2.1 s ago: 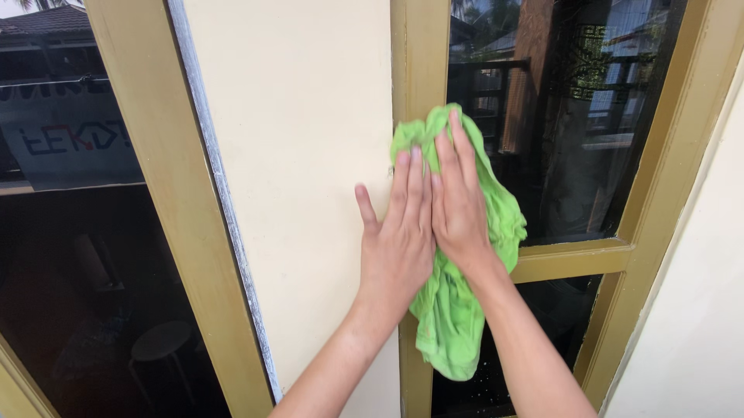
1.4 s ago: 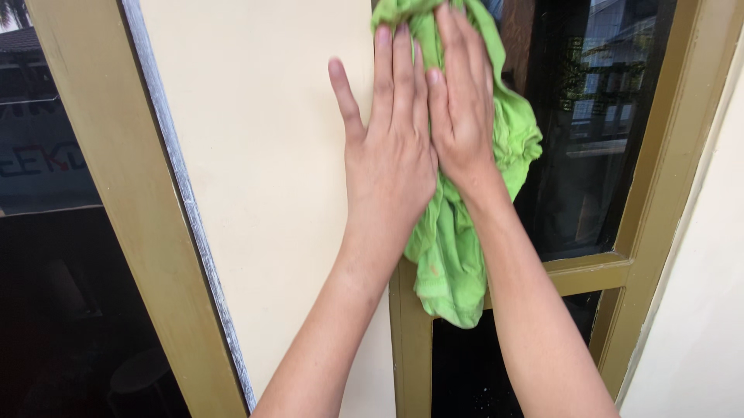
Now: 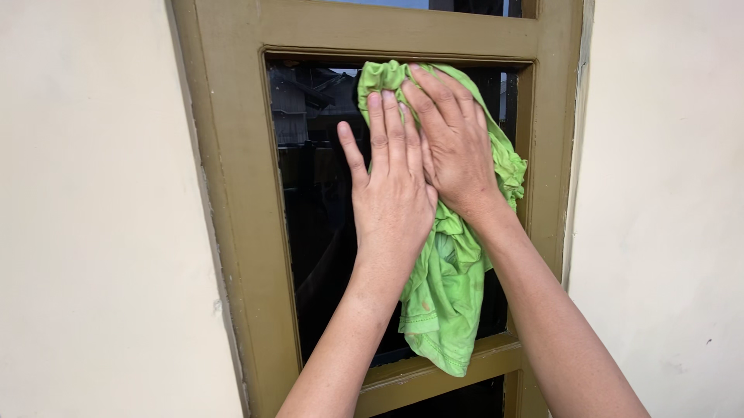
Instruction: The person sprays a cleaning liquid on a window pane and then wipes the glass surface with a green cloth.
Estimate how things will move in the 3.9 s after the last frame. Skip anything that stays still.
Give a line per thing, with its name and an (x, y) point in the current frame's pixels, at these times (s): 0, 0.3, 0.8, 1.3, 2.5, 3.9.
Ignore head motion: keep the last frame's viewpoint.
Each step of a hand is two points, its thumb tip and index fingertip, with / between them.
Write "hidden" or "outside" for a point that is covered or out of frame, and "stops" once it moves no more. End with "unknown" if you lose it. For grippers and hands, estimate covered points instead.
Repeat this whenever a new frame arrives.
green cloth: (448, 215) (477, 212) (466, 211) (399, 238) (529, 259) (533, 278)
left hand: (419, 167)/(402, 108) (460, 159)/(443, 104) (438, 173)/(447, 126) (351, 223)/(357, 160) (514, 218)/(519, 170) (526, 229)/(526, 181)
right hand: (405, 124)/(405, 83) (451, 120)/(455, 79) (459, 138)/(486, 98) (368, 165)/(376, 116) (524, 197)/(554, 157) (530, 214)/(557, 171)

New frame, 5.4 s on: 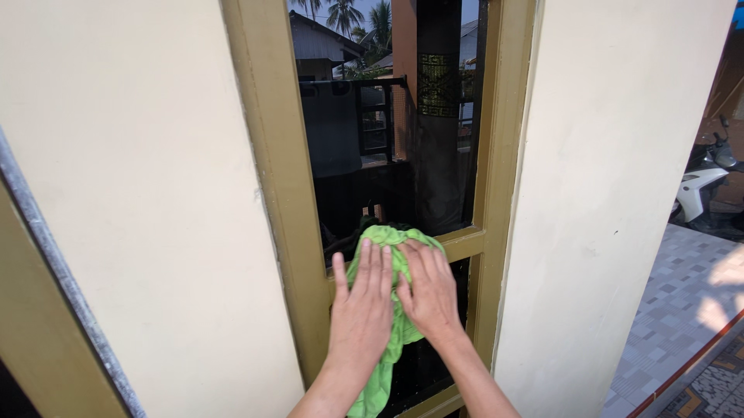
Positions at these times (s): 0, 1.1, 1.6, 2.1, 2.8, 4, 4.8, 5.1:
green cloth: (393, 304) (415, 156) (393, 245) (395, 256) (389, 220) (396, 307) (416, 340) (390, 359)
left hand: (379, 291)/(383, 247) (407, 99)/(412, 46) (365, 260)/(356, 211) (367, 277)/(355, 225) (356, 210)/(351, 156) (380, 325)/(382, 277) (392, 367)/(405, 323) (343, 385)/(346, 346)
right hand: (400, 272)/(404, 244) (397, 89)/(418, 44) (371, 227)/(368, 188) (371, 245)/(359, 218) (367, 183)/(359, 145) (402, 288)/(402, 262) (403, 328)/(416, 309) (362, 355)/(367, 346)

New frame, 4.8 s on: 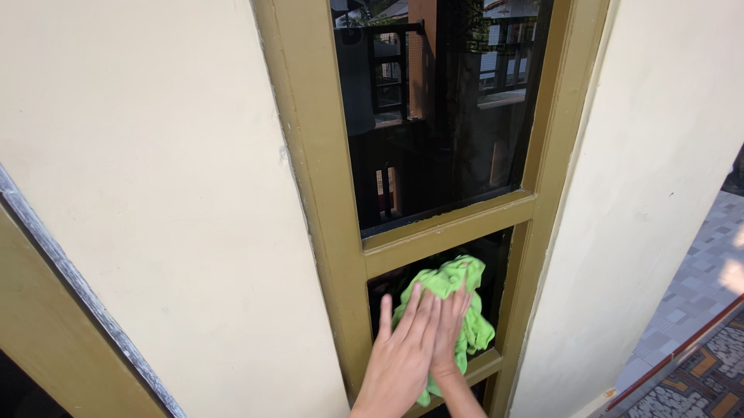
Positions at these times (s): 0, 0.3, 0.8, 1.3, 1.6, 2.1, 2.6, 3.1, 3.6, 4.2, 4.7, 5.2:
green cloth: (444, 316) (417, 337) (447, 312) (484, 302) (473, 346) (439, 321) (438, 330) (440, 370) (497, 274) (491, 334) (468, 376) (424, 406)
left hand: (419, 346)/(433, 299) (368, 366)/(370, 326) (448, 351)/(438, 302) (500, 342)/(476, 299) (489, 386)/(463, 348) (468, 340)/(414, 304) (448, 352)/(404, 322) (450, 405)/(410, 376) (524, 289)/(472, 245) (498, 365)/(476, 327) (475, 411)/(452, 376) outside/(402, 417)
right hand: (427, 302)/(441, 281) (385, 332)/(389, 321) (437, 296)/(455, 273) (471, 300)/(492, 288) (449, 337)/(467, 321) (407, 355)/(419, 334) (404, 339)/(413, 317) (412, 360)/(417, 341) (459, 255)/(488, 232) (467, 339)/(478, 324) (455, 385)/(462, 369) outside/(412, 398)

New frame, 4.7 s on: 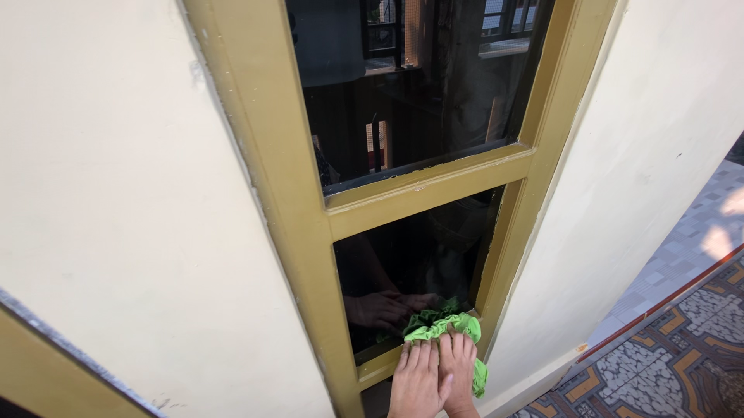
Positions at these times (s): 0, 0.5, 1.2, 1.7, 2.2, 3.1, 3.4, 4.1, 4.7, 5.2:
green cloth: (448, 343) (401, 367) (461, 324) (413, 343) (364, 293) (382, 348) (377, 302) (385, 351) (382, 327) (410, 278)
left hand: (451, 376)/(431, 341) (389, 397)/(378, 377) (455, 359)/(451, 331) (403, 362)/(405, 332) (338, 302)/(326, 260) (365, 373)/(355, 338) (348, 311)/(342, 263) (367, 377)/(360, 348) (360, 345)/(352, 306) (385, 291)/(376, 250)
right hand: (433, 350)/(442, 335) (385, 381)/(389, 360) (460, 345)/(460, 327) (414, 343)/(417, 318) (344, 277)/(352, 246) (366, 348)/(368, 322) (352, 282)/(353, 255) (367, 351)/(376, 344) (364, 314)/(365, 293) (385, 262)/(387, 243)

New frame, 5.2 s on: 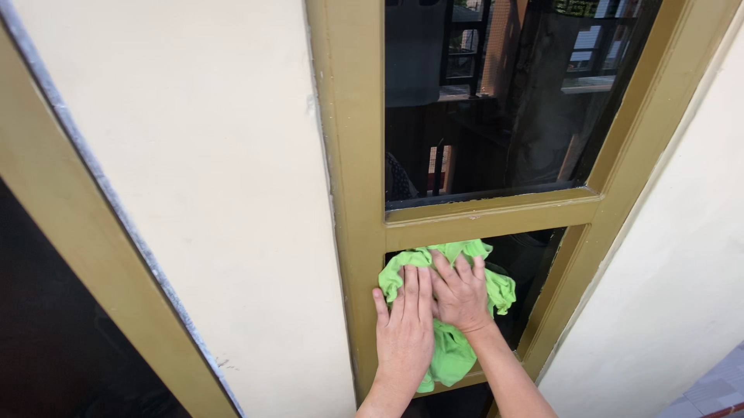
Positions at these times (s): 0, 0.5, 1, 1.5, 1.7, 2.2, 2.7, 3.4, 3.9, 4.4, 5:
green cloth: (446, 302) (511, 281) (483, 351) (562, 288) (573, 284) (529, 340) (537, 327) (540, 314) (515, 360) (466, 379) (440, 391)
left hand: (420, 310)/(418, 269) (499, 284)/(506, 243) (464, 365)/(479, 336) (519, 284)/(538, 248) (519, 287)/(541, 251) (494, 347)/(514, 318) (499, 330)/(515, 299) (508, 315)/(526, 285) (489, 369)/(506, 342) (429, 398)/(443, 368) (418, 408)/(428, 371)
right hand: (424, 283)/(429, 265) (513, 266)/(529, 242) (497, 350)/(511, 328) (567, 271)/(590, 238) (547, 256)/(574, 235) (516, 326)/(533, 319) (525, 309)/(546, 294) (527, 289)/(548, 281) (505, 347)/(523, 339) (446, 378)/(462, 361) (447, 389)/(457, 363)

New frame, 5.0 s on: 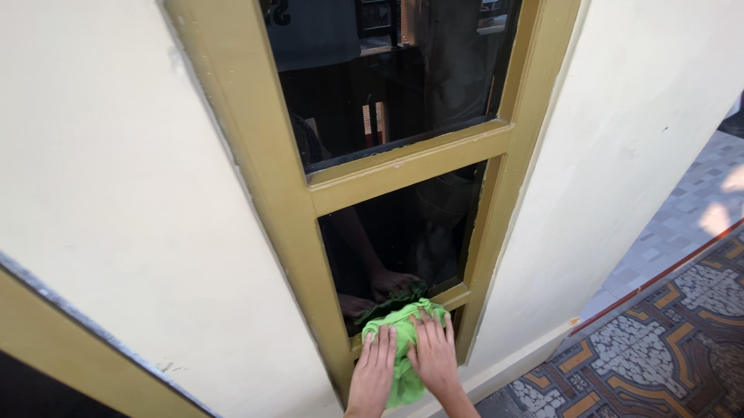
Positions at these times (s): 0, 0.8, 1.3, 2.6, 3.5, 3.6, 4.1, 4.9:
green cloth: (405, 343) (417, 333) (374, 299) (423, 241) (428, 306) (428, 308) (393, 276) (397, 327)
left hand: (387, 363)/(390, 327) (406, 352)/(406, 324) (362, 305)/(361, 269) (413, 241)/(401, 207) (419, 324)/(431, 293) (412, 336)/(421, 305) (364, 296)/(374, 252) (375, 359)/(374, 324)
right hand: (410, 339)/(416, 313) (410, 336)/(419, 314) (396, 285)/(385, 255) (409, 214)/(410, 198) (429, 298)/(442, 286) (424, 307)/(439, 291) (376, 254)/(396, 231) (378, 330)/(385, 316)

